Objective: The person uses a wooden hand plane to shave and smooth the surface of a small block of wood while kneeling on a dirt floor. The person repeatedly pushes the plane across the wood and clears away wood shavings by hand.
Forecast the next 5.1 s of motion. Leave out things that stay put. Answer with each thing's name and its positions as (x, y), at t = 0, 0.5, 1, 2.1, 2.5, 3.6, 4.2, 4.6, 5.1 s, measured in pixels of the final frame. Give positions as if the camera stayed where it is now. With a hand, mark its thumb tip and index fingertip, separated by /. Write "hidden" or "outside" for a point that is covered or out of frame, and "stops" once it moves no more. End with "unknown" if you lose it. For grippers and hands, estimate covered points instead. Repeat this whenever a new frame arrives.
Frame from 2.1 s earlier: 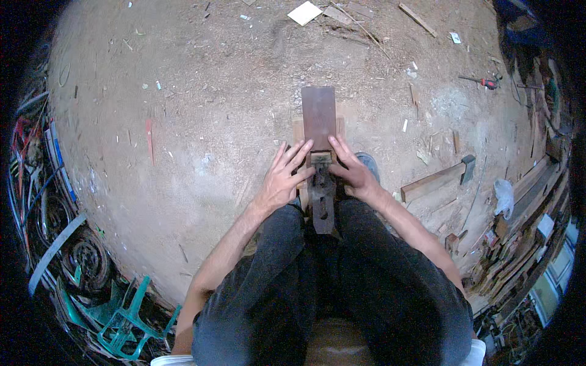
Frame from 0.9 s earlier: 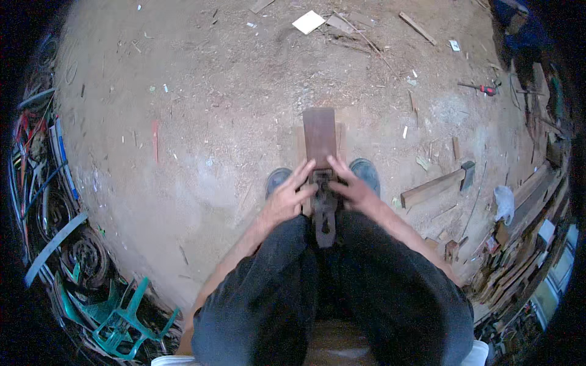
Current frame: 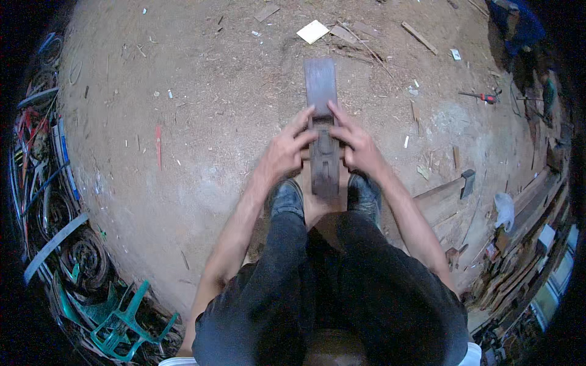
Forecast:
wooden hand plane: (323, 128) (324, 186) (320, 193) (323, 190) (318, 144) (315, 153) (316, 166) (315, 184) (318, 179)
left hand: (304, 147)/(317, 134) (305, 200)/(315, 193) (305, 209)/(314, 203) (302, 203)/(313, 198) (299, 162)/(307, 152) (298, 168)/(306, 161) (296, 184)/(306, 176) (296, 196)/(308, 193) (300, 191)/(309, 187)
right hand: (344, 145)/(330, 130) (341, 203)/(329, 188) (336, 214)/(324, 196) (340, 204)/(329, 194) (340, 159)/(325, 150) (335, 166)/(325, 159) (339, 180)/(325, 172) (335, 197)/(325, 190) (338, 194)/(329, 187)

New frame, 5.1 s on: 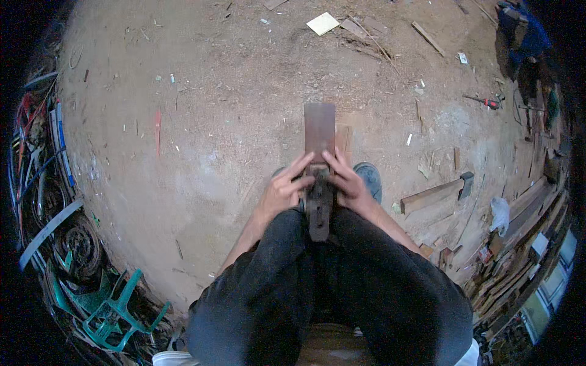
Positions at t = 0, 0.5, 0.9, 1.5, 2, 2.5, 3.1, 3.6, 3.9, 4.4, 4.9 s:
wooden hand plane: (319, 172) (318, 176) (315, 157) (317, 172) (321, 169) (317, 167) (322, 176) (323, 177) (313, 139) (314, 131) (311, 124)
left hand: (300, 183)/(309, 180) (299, 189)/(310, 182) (299, 173)/(308, 167) (298, 181)/(309, 175) (300, 181)/(312, 176) (299, 183)/(308, 175) (300, 183)/(312, 179) (305, 188)/(315, 182) (291, 156)/(305, 145) (295, 148)/(306, 138) (292, 146)/(304, 134)
right hand: (338, 188)/(329, 181) (338, 192)/(325, 180) (337, 175)/(324, 164) (332, 184)/(324, 174) (338, 182)/(327, 175) (337, 184)/(327, 176) (339, 188)/(325, 175) (339, 193)/(330, 182) (333, 153)/(317, 139) (335, 147)/(323, 139) (335, 139)/(320, 130)

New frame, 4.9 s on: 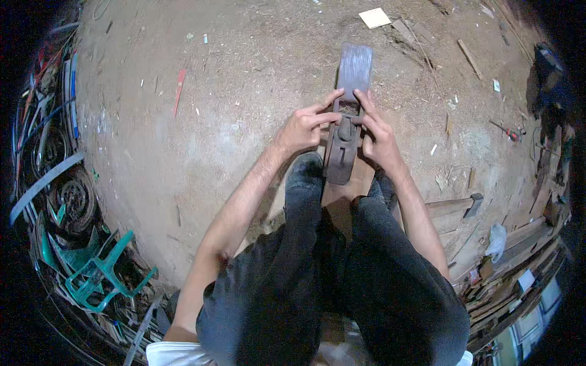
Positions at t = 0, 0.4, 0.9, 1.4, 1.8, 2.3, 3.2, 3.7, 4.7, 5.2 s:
wooden hand plane: (348, 113) (358, 158) (347, 170) (349, 181) (344, 158) (348, 138) (351, 127) (347, 122) (349, 157) (345, 98)
left hand: (323, 131)/(339, 122) (331, 167)/(353, 161) (320, 182)/(341, 175) (325, 189)/(338, 184) (320, 171)/(333, 165) (318, 147)/(339, 141) (323, 136)/(343, 131) (319, 133)/(338, 128) (326, 168)/(339, 162) (311, 105)/(336, 100)
right hand: (368, 133)/(356, 122) (375, 170)/(366, 164) (365, 181)/(358, 179) (363, 193)/(353, 186) (356, 179)/(349, 164) (362, 152)/(355, 146) (373, 145)/(358, 131) (368, 142)/(353, 128) (366, 176)/(355, 164) (364, 115)/(353, 102)

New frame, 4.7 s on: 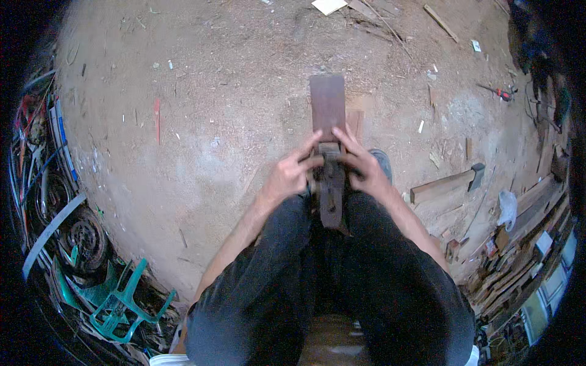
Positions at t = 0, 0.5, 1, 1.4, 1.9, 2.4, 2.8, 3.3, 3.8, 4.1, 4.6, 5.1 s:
wooden hand plane: (330, 151) (313, 91) (339, 155) (331, 163) (334, 135) (336, 123) (335, 137) (335, 152) (333, 165) (329, 130) (335, 120) (331, 120)
left hand: (308, 167)/(320, 159) (279, 106)/(303, 95) (315, 166)/(328, 161) (309, 176)/(321, 169) (310, 152)/(325, 144) (308, 136)/(327, 129) (312, 150)/(327, 142) (313, 159)/(326, 150) (311, 172)/(323, 166) (307, 145)/(324, 138) (300, 140)/(321, 130) (306, 142)/(325, 132)
right hand: (353, 168)/(338, 157) (336, 105)/(321, 94) (358, 173)/(345, 163) (350, 182)/(336, 171) (355, 152)/(343, 142) (357, 139)/(345, 131) (354, 155)/(345, 143) (352, 159)/(339, 153) (354, 175)/(339, 167) (354, 144)/(344, 139) (350, 140)/(337, 129) (354, 141)/(343, 132)

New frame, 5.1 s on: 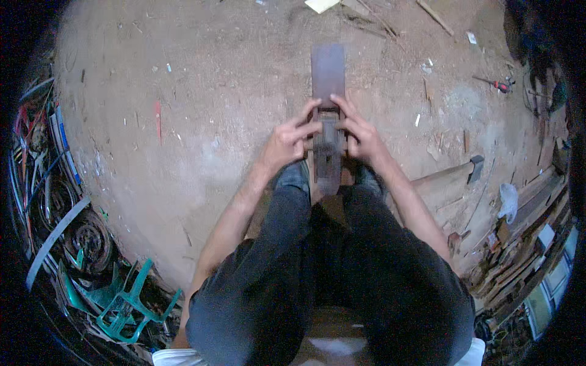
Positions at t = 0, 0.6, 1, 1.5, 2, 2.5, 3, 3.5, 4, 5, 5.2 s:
wooden hand plane: (329, 118) (330, 136) (320, 121) (319, 85) (329, 149) (327, 134) (329, 168) (328, 167) (318, 138) (323, 128) (312, 92)
left hand: (305, 140)/(324, 130) (308, 155)/(322, 145) (293, 139)/(312, 130) (292, 112)/(311, 98) (304, 166)/(316, 157) (303, 147)/(316, 138) (308, 182)/(316, 176) (310, 179)/(317, 172) (301, 157)/(313, 147) (300, 133)/(316, 123) (285, 115)/(303, 100)
right hand: (352, 137)/(341, 129) (353, 154)/(338, 145) (343, 135)/(328, 126) (344, 106)/(328, 96) (345, 169)/(330, 154) (345, 144)/(335, 136) (341, 178)/(333, 170) (342, 180)/(331, 165) (343, 156)/(328, 142) (346, 132)/(332, 124) (342, 108)/(321, 96)

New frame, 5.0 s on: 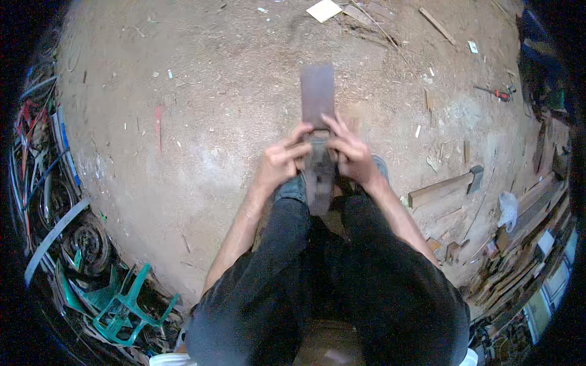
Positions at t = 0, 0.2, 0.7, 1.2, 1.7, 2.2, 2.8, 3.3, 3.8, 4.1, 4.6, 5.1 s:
wooden hand plane: (319, 140) (308, 105) (309, 138) (311, 132) (313, 136) (309, 123) (308, 122) (328, 171) (341, 157) (341, 159) (341, 136) (338, 155)
left hand: (296, 145)/(311, 135) (281, 127)/(299, 113) (287, 157)/(302, 149) (288, 150)/(304, 140) (284, 147)/(305, 134) (281, 144)/(302, 132) (290, 141)/(300, 130) (313, 185)/(319, 175) (315, 174)/(333, 162) (315, 174)/(329, 167) (315, 154)/(331, 146) (312, 167)/(327, 162)
right hand: (341, 143)/(327, 136) (336, 120)/(316, 109) (332, 153)/(319, 144) (333, 145)/(321, 139) (338, 140)/(322, 133) (336, 138)/(319, 131) (333, 135)/(318, 128) (349, 180)/(339, 171) (360, 169)/(351, 160) (357, 176)/(347, 163) (360, 151)/(349, 145) (357, 168)/(346, 161)

